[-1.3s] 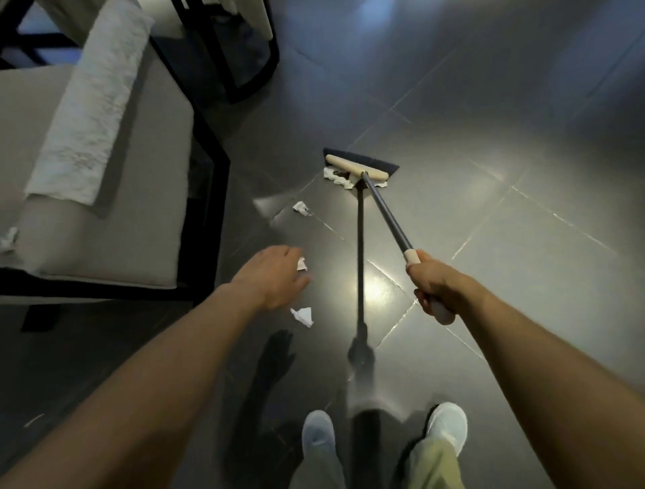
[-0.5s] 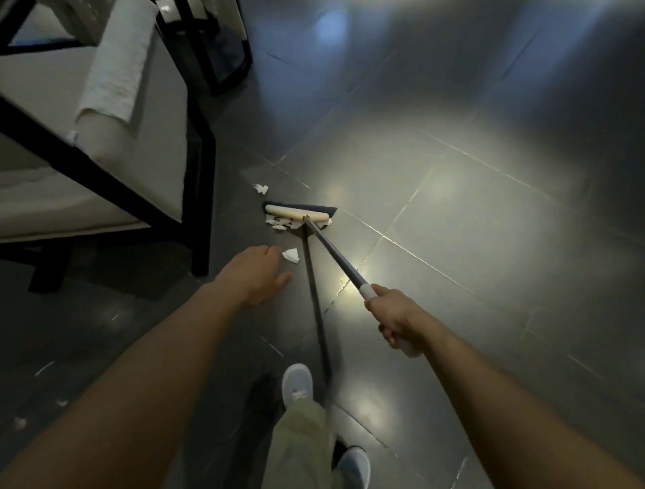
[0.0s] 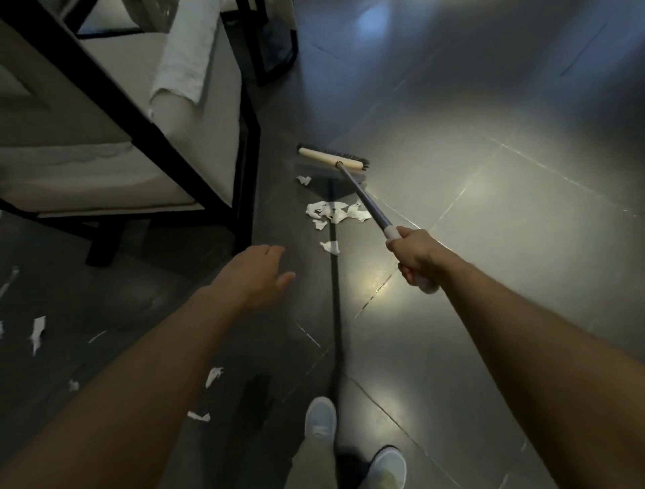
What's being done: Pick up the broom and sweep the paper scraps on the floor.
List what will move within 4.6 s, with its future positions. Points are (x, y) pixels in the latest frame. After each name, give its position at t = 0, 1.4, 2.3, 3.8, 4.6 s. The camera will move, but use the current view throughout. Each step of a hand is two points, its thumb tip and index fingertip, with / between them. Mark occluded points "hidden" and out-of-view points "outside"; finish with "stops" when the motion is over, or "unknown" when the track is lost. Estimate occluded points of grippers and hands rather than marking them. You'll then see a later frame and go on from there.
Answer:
broom with metal handle: (364, 198) (323, 459) (259, 400) outside (152, 454)
bunch of white paper scraps: (336, 213) (316, 315) (324, 292) stops
left hand: (294, 271)/(282, 240) outside/(241, 451) (128, 467)/(147, 417) outside outside/(39, 444)
right hand: (396, 245)/(384, 245) outside (245, 476)/(259, 443) outside outside

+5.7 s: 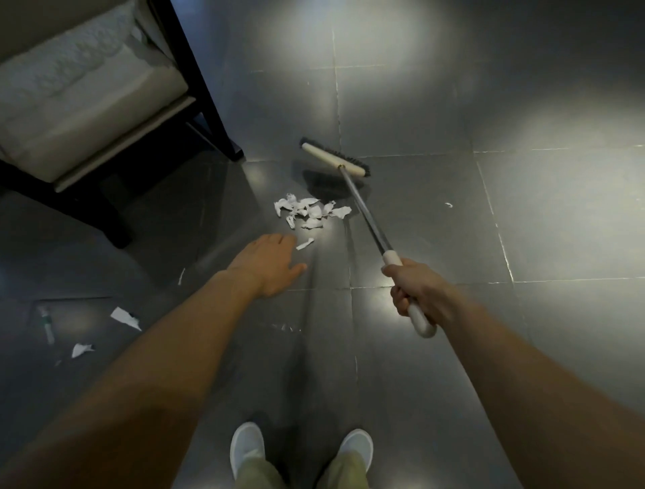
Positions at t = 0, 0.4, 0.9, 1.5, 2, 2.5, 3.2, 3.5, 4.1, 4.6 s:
broom with metal handle: (365, 213) (447, 219) (344, 221) (212, 329) (94, 460) outside (114, 447) outside outside outside
bunch of white paper scraps: (309, 211) (309, 211) (309, 211) (252, 248) (157, 331) (109, 393) (109, 393) outside outside (199, 425)
left hand: (305, 261)/(291, 237) (294, 252)/(288, 225) (242, 246)/(247, 223) (137, 362)/(149, 326) outside/(26, 449) outside outside outside outside outside
right hand: (385, 272)/(381, 269) (449, 269)/(453, 268) (332, 269)/(330, 269) (206, 399)/(208, 393) outside outside outside/(164, 488) outside outside outside

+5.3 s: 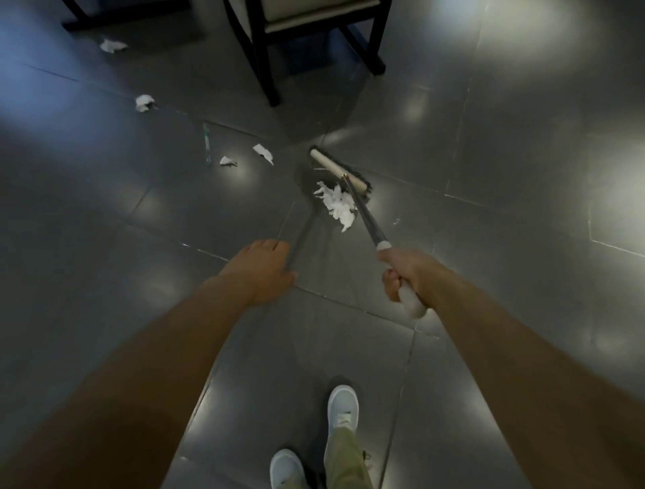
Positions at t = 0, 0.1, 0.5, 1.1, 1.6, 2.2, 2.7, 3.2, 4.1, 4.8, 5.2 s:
broom with metal handle: (364, 212) (357, 198) (343, 187) (270, 90) outside outside outside outside outside outside outside
left hand: (297, 269)/(287, 244) (291, 260)/(279, 238) (275, 231)/(264, 213) (192, 104)/(180, 77) outside outside outside outside outside outside outside
right hand: (380, 255)/(383, 266) (376, 244)/(379, 253) (364, 221)/(366, 230) (325, 152)/(319, 147) outside outside outside outside outside outside outside

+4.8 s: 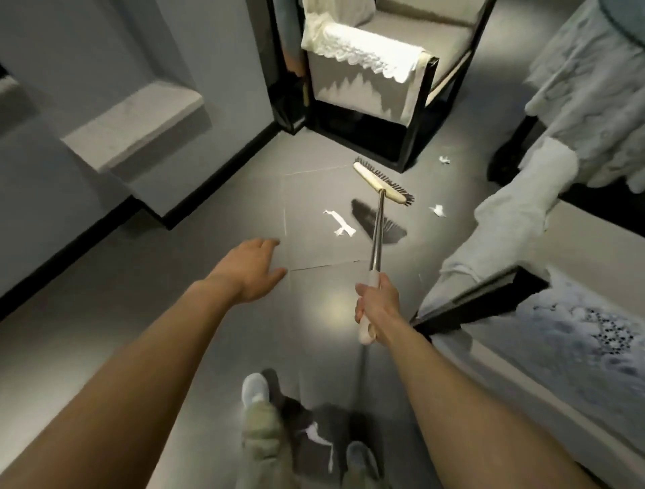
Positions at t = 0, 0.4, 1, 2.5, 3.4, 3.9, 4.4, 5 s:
broom with metal handle: (378, 234) (389, 174) (424, 124) (368, 222) (310, 256) (297, 269) (264, 334) (344, 314)
tiny crumpled paper scrap: (444, 159) (444, 159) (444, 159) (444, 159) (444, 159) (296, 243) (261, 302) (315, 305)
left hand: (286, 266)/(276, 234) (286, 173)/(290, 154) (367, 116)/(374, 108) (321, 188)/(332, 179) (256, 269)/(266, 251) (225, 285)/(233, 267) (211, 339)/(224, 315) (249, 359)/(250, 333)
right hand: (361, 288)/(363, 280) (359, 217)/(368, 212) (407, 153)/(412, 153) (353, 252)/(358, 253) (304, 294)/(303, 293) (299, 304)/(304, 298) (259, 382)/(269, 372) (348, 345)/(343, 342)

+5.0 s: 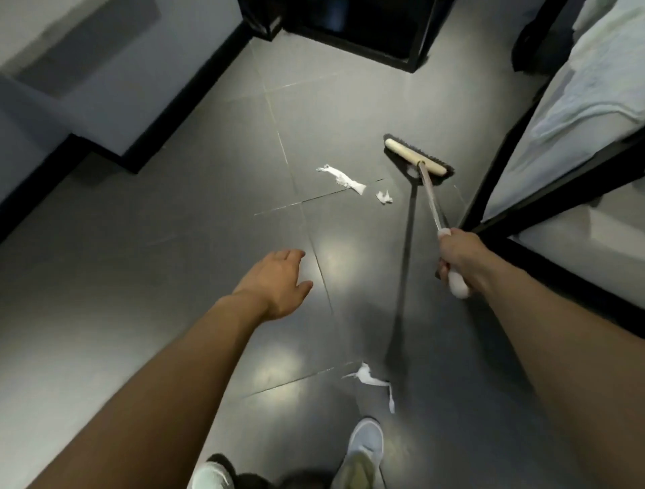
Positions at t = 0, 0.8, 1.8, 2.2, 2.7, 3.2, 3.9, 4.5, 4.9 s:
broom with metal handle: (432, 200) (431, 422) (545, 465) outside outside outside outside outside outside
long white paper strip: (343, 179) (343, 179) (343, 179) (343, 179) (343, 179) (523, 449) outside outside hidden
thin twisted paper strip: (374, 381) (374, 381) (374, 381) (374, 381) (374, 381) (392, 397) (550, 474) outside outside
tiny crumpled paper scrap: (384, 198) (420, 337) (453, 330) (509, 415) (509, 409) (509, 409) outside hidden hidden
left hand: (312, 277)/(301, 245) outside/(345, 471) outside outside outside outside outside outside outside
right hand: (446, 242)/(435, 241) outside/(458, 481) outside/(581, 474) outside outside outside outside outside outside

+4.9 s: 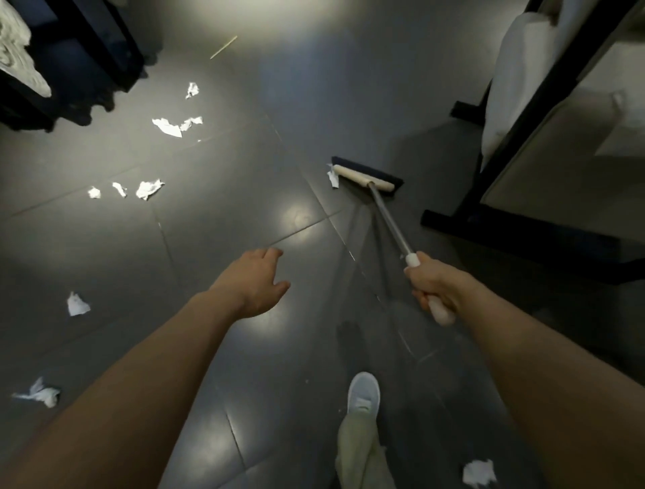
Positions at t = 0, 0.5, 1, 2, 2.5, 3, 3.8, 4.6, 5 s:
broom with metal handle: (392, 222) (401, 346) (408, 361) outside outside outside outside outside outside
long white paper strip: hidden hidden hidden (424, 384) (424, 384) (472, 460) hidden outside outside
thin twisted paper strip: (333, 176) (323, 244) (330, 270) (391, 389) (391, 389) (423, 453) outside outside outside
tiny crumpled paper scrap: hidden hidden (404, 318) outside hidden hidden hidden hidden hidden
oblong crumpled tissue: (472, 301) (472, 301) (472, 301) (472, 301) (472, 301) (472, 301) (472, 301) outside outside
left hand: (290, 278)/(280, 244) (338, 447)/(322, 393) outside outside outside outside outside outside outside
right hand: (413, 272)/(411, 260) (424, 429)/(424, 392) (440, 404)/(430, 388) outside outside outside outside outside outside

